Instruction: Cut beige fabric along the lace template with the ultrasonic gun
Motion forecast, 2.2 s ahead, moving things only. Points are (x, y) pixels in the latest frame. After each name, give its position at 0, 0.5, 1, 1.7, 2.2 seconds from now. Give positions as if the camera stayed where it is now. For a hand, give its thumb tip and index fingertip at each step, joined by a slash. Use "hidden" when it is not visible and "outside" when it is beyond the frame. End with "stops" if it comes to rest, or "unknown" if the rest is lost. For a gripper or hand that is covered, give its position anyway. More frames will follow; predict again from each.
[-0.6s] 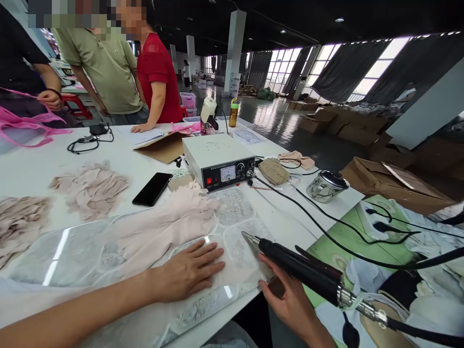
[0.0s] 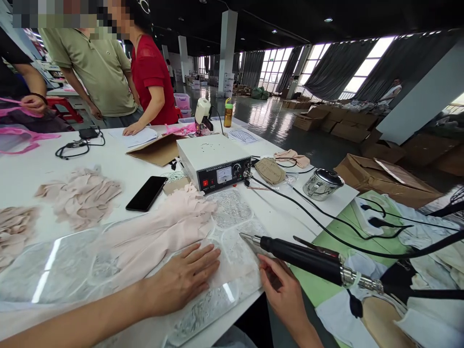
sheer beige fabric piece: (218, 269) (222, 268) (223, 265) (228, 264) (228, 262)
left hand: (208, 283)/(222, 267) (230, 292)/(244, 278) (230, 289)/(243, 275) stops
right hand: (264, 269)/(258, 257) (264, 279)/(260, 267) (257, 281)/(252, 265) (278, 269)/(286, 252) (284, 256)/(290, 238)

